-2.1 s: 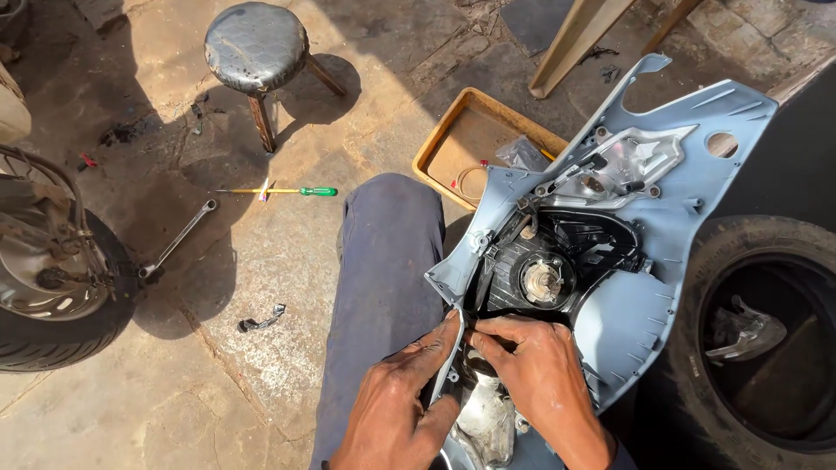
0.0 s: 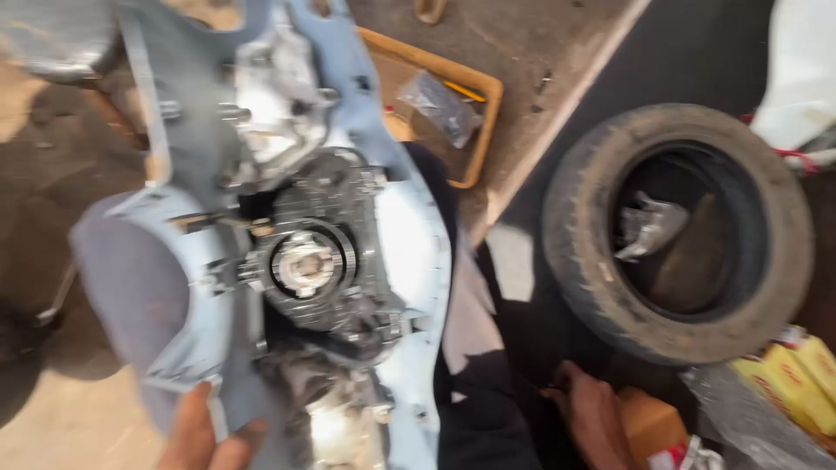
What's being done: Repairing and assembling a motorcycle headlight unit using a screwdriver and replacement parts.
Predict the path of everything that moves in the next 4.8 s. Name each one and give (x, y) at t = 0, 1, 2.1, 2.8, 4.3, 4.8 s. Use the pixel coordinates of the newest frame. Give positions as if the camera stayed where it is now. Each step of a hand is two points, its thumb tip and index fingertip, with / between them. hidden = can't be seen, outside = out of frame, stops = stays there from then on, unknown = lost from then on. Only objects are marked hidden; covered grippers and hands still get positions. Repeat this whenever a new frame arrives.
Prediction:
light blue headlight cowl assembly: (306, 265) (339, 283) (341, 287) (340, 283) hidden (412, 246)
green-handled screwdriver with yellow shaft: (155, 215) (155, 215) (155, 215) (155, 215) (173, 215) outside
left hand: (276, 426)/(244, 390) (308, 465)/(278, 362) (307, 462)/(295, 377) (306, 458)/(292, 371) (229, 208)/(230, 199) outside
right hand: (556, 390)/(569, 380) (321, 379)/(317, 365) (322, 392)/(310, 369) (320, 388)/(310, 366) unknown

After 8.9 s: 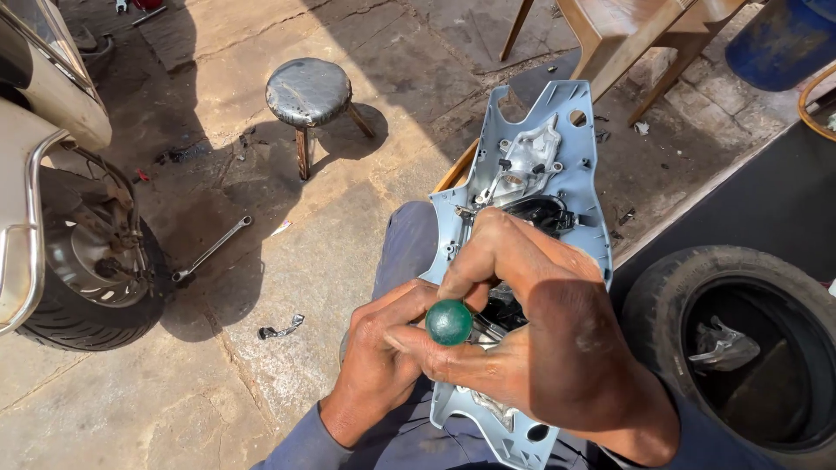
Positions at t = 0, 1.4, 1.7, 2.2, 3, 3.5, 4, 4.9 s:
light blue headlight cowl assembly: (516, 272) (526, 283) (511, 272) (506, 263) (507, 248) (502, 245) (510, 247) (512, 250)
green-handled screwdriver with yellow shaft: (449, 325) hidden (521, 295) (476, 293) (464, 187) (507, 176) outside (590, 332)
left hand: (460, 334)/(458, 307) (457, 341)/(468, 330) (468, 330)/(493, 307) (455, 347)/(439, 314) (449, 291)/(447, 262) (448, 294)/(441, 254) (447, 297)/(446, 279) (456, 378)/(431, 317)
right hand: (421, 350)/(434, 288) (473, 254)/(435, 296) (436, 248)/(441, 304) (460, 264)/(459, 323) (469, 84)/(495, 146) (584, 88)/(544, 122) (760, 309)/(767, 350) (584, 337)/(577, 319)

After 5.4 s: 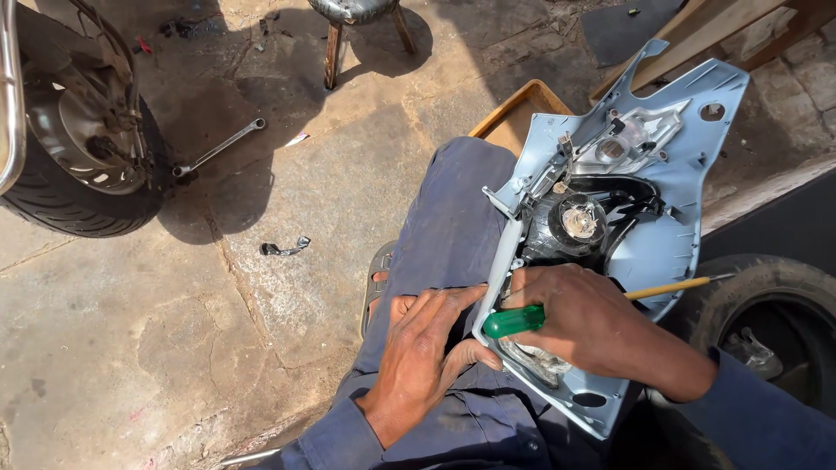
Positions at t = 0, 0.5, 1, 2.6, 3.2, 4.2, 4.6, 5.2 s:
light blue headlight cowl assembly: (581, 222) (584, 224) (583, 219) (609, 224) (601, 217) (601, 218) (584, 225) (597, 203)
green-handled screwdriver with yellow shaft: (614, 298) (617, 304) (616, 302) (777, 248) (686, 229) (706, 359) (724, 354) outside
left hand: (502, 365)/(483, 289) (500, 362)/(481, 294) (497, 359)/(481, 294) (582, 323)/(581, 287) (552, 309)/(544, 283) (502, 432)/(522, 319) (515, 391)/(523, 318) (502, 369)/(523, 298)
right hand: (512, 344)/(504, 316) (494, 338)/(504, 318) (492, 341)/(499, 318) outside outside/(778, 136) (640, 417)/(624, 312) outside/(706, 289) unknown

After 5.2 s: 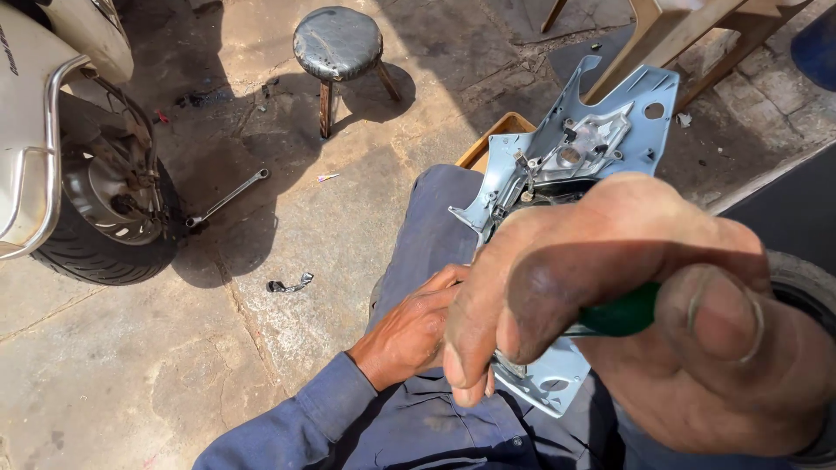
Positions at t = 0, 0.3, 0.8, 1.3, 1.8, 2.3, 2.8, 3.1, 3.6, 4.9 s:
light blue headlight cowl assembly: (549, 215) (551, 221) (554, 221) (548, 219) (556, 218) (529, 163) (531, 224) (633, 223) (538, 232) (549, 232)
green-handled screwdriver with yellow shaft: (594, 317) (584, 210) (560, 179) (606, 185) (658, 192) (718, 200) (717, 234) (695, 340) (601, 378) (603, 399)
left hand: (480, 372)/(493, 305) (489, 336)/(484, 277) (461, 269)/(492, 245) (567, 214)/(550, 148) (658, 305)/(620, 341) (820, 169)/(749, 222) (817, 222)/(785, 245) outside/(781, 294) (483, 409)/(490, 336) (479, 354)/(480, 278)
right hand: (692, 264)/(546, 252) (729, 123)/(662, 95) (563, 144)/(561, 83) (572, 246)/(583, 178) (592, 327)/(597, 329) (606, 229)/(600, 229) (640, 280)/(629, 280) outside/(812, 346) (677, 411)/(631, 458) outside/(636, 414)

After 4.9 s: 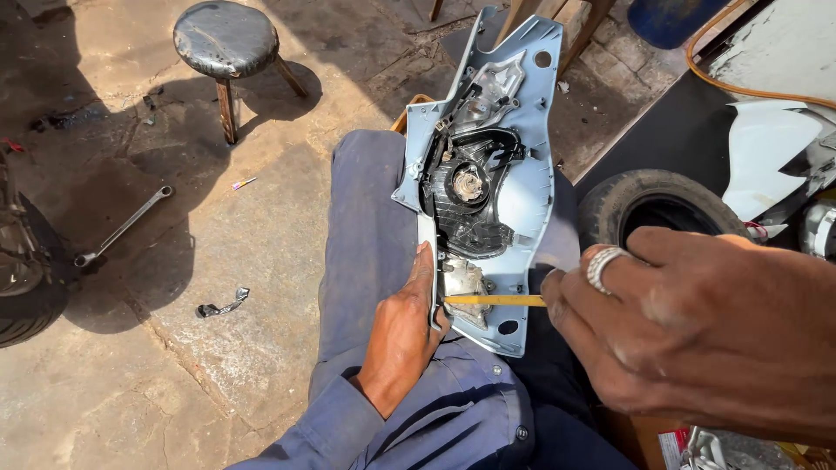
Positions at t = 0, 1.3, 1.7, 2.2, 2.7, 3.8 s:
green-handled screwdriver with yellow shaft: (543, 300) (543, 301) (510, 317) (526, 304) (548, 314) (582, 318)
left hand: (437, 312)/(421, 241) (441, 313)/(417, 245) (438, 313)/(420, 248) (440, 312)/(416, 241) (446, 315)/(425, 243) (452, 322)/(427, 247)
right hand: (603, 345)/(571, 304) (596, 342)/(593, 292) (572, 345)/(610, 325) (600, 345)/(615, 322) (612, 353)/(631, 314) (631, 338)/(626, 307)

